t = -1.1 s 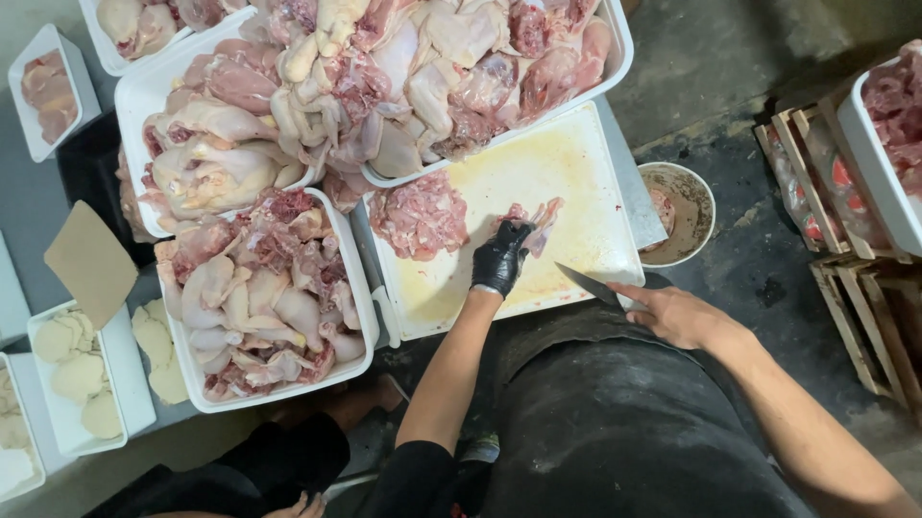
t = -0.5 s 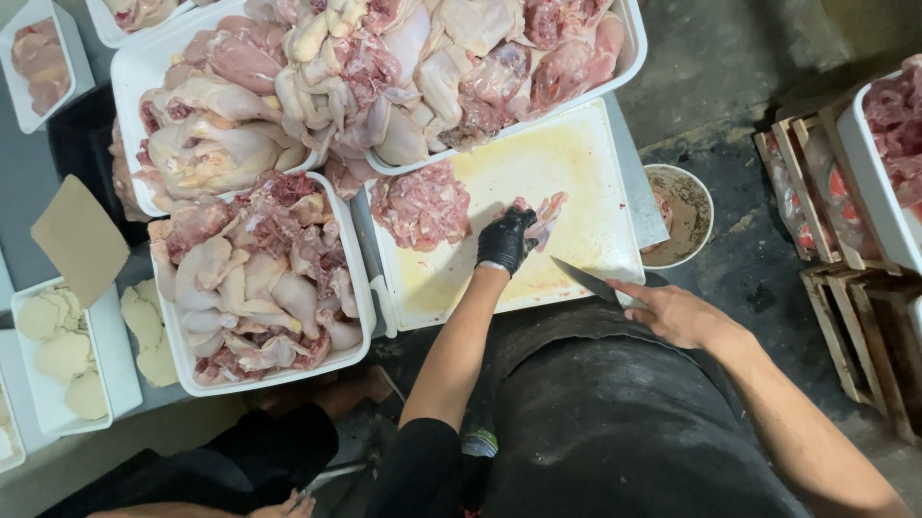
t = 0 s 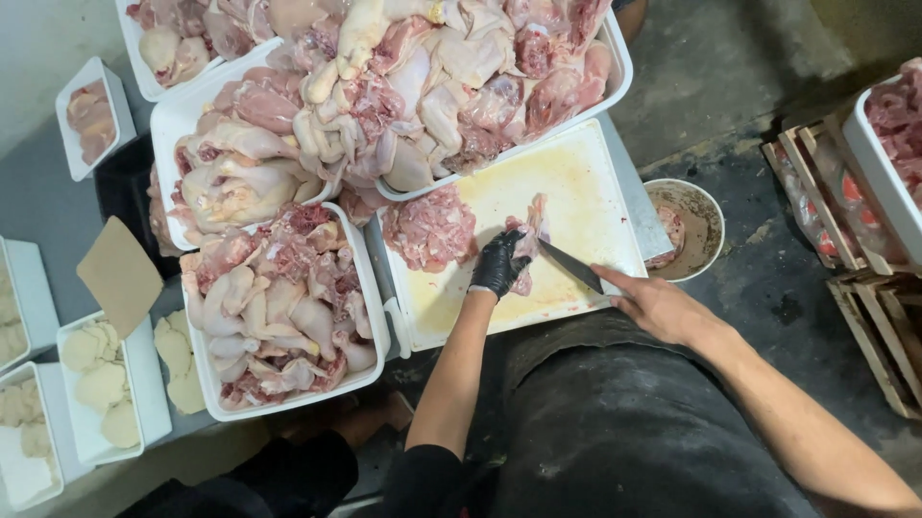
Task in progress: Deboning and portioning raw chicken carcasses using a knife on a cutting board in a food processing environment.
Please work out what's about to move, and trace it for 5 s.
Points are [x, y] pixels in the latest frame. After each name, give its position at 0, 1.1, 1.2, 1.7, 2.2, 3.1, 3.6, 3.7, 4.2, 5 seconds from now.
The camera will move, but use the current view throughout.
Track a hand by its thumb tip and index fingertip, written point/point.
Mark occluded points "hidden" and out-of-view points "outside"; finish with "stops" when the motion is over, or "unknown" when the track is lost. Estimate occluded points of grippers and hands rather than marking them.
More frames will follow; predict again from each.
white-handled knife: [579, 269] [554, 269] [556, 274] [545, 273] [525, 259] [552, 292] [559, 283] [558, 285] [541, 284] [526, 279]
bony chicken carcass piece: [529, 240] [525, 245] [525, 246] [523, 248] [519, 251] [512, 257] [511, 246] [517, 243] [511, 259] [521, 260]
left hand: [534, 261]/[530, 237] [513, 265]/[515, 257] [512, 265]/[514, 259] [513, 269]/[514, 263] [511, 271]/[512, 265] [506, 272]/[496, 272] [521, 260]/[511, 260] [525, 263]/[514, 262] [524, 273]/[517, 272] [520, 272]/[516, 273]
right hand: [612, 299]/[588, 268] [580, 291]/[560, 261] [582, 298]/[560, 269] [575, 296]/[555, 269] [554, 280]/[533, 252] [581, 312]/[557, 286] [599, 310]/[573, 283] [598, 307]/[569, 282] [576, 309]/[543, 286] [563, 304]/[523, 279]

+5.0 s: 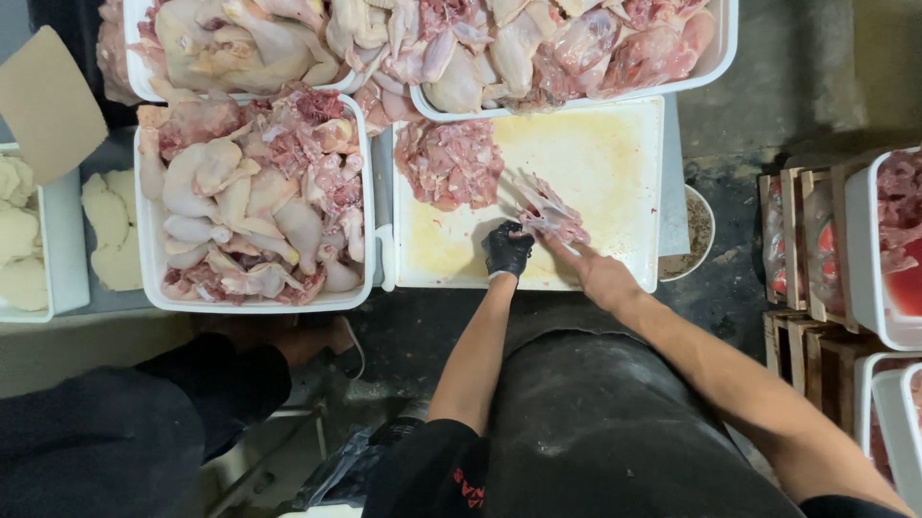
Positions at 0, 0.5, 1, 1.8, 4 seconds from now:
white-handled knife: [549, 240] [603, 273] [546, 243] [602, 278] [614, 296]
bony chicken carcass piece: [552, 219] [540, 230] [539, 225] [539, 225] [527, 244]
small piece of boneless chicken meat: hidden hidden [512, 251] [436, 169] hidden
left hand: [529, 230]/[525, 230] [499, 245]/[495, 245] [512, 251]/[502, 258] [435, 181]/[435, 154] [499, 213]/[474, 215]
right hand: [580, 275]/[546, 239] [649, 307]/[614, 272] [575, 262]/[544, 253] [643, 312]/[613, 276] [627, 328]/[627, 304]

